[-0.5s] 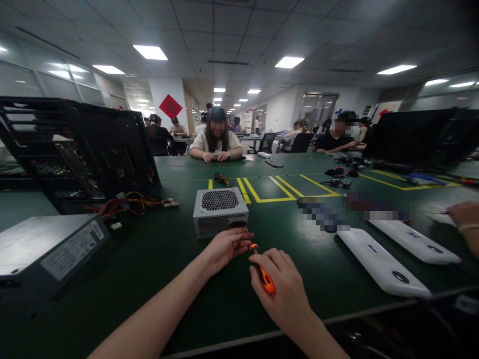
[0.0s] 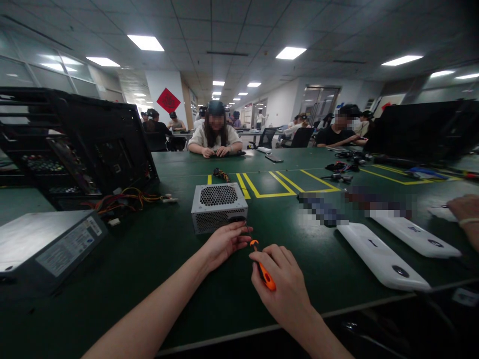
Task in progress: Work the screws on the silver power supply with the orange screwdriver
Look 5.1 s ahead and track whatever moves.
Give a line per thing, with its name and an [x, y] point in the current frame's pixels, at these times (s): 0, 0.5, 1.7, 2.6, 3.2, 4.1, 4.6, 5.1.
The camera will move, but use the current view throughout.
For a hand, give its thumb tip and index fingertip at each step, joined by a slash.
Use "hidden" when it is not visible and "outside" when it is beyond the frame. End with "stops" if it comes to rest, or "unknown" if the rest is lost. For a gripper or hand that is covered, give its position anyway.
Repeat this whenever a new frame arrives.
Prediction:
orange and black screwdriver: [260, 262] [259, 263] [264, 259] [261, 257] [256, 267] [260, 265] [270, 250] [269, 249]
left hand: [244, 230]/[248, 224] [244, 231]/[248, 224] [241, 225]/[246, 213] [238, 220]/[236, 206] [235, 223]/[237, 206] [228, 224]/[228, 204] stops
right hand: [258, 263]/[250, 260] [258, 264]/[249, 261] [262, 261]/[256, 251] [253, 255]/[255, 243] [254, 250]/[246, 252] [257, 248]/[252, 251] [267, 252]/[262, 245] [268, 252]/[258, 243]

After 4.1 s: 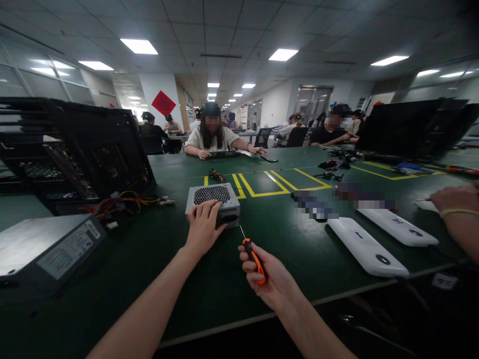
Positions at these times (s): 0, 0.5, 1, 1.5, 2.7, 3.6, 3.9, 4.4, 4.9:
orange and black screwdriver: [253, 259] [263, 245] [261, 244] [256, 250] [235, 256] [235, 262] [236, 261] [240, 261] [243, 248]
right hand: [250, 244]/[245, 246] [260, 247]/[255, 241] [260, 246]/[251, 238] [257, 254]/[249, 244] [232, 260]/[230, 252] [233, 244]/[230, 246] [233, 245]/[225, 246] [231, 240]/[233, 248] [239, 243]/[234, 238]

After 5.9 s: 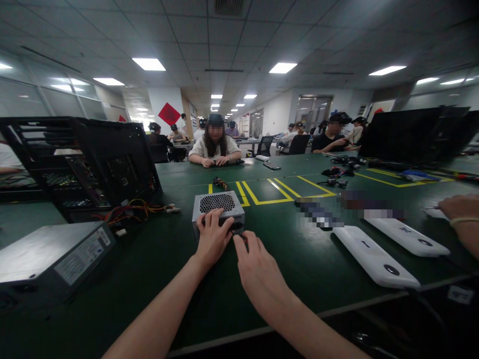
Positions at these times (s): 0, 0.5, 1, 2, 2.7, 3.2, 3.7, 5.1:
orange and black screwdriver: [244, 247] [240, 257] [240, 257] [246, 260] [246, 262] [249, 261] [247, 259] [263, 258]
right hand: [245, 253]/[234, 238] [244, 265]/[234, 256] [236, 265]/[231, 266] [245, 268]/[243, 253] [248, 264]/[243, 256] [250, 260]/[247, 258] [250, 262]/[244, 251] [260, 256]/[258, 252]

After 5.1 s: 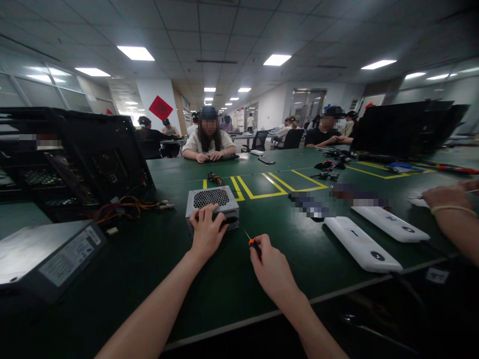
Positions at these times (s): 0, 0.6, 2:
right hand: [254, 248]/[253, 244] [253, 255]/[250, 239] [253, 254]/[243, 249]

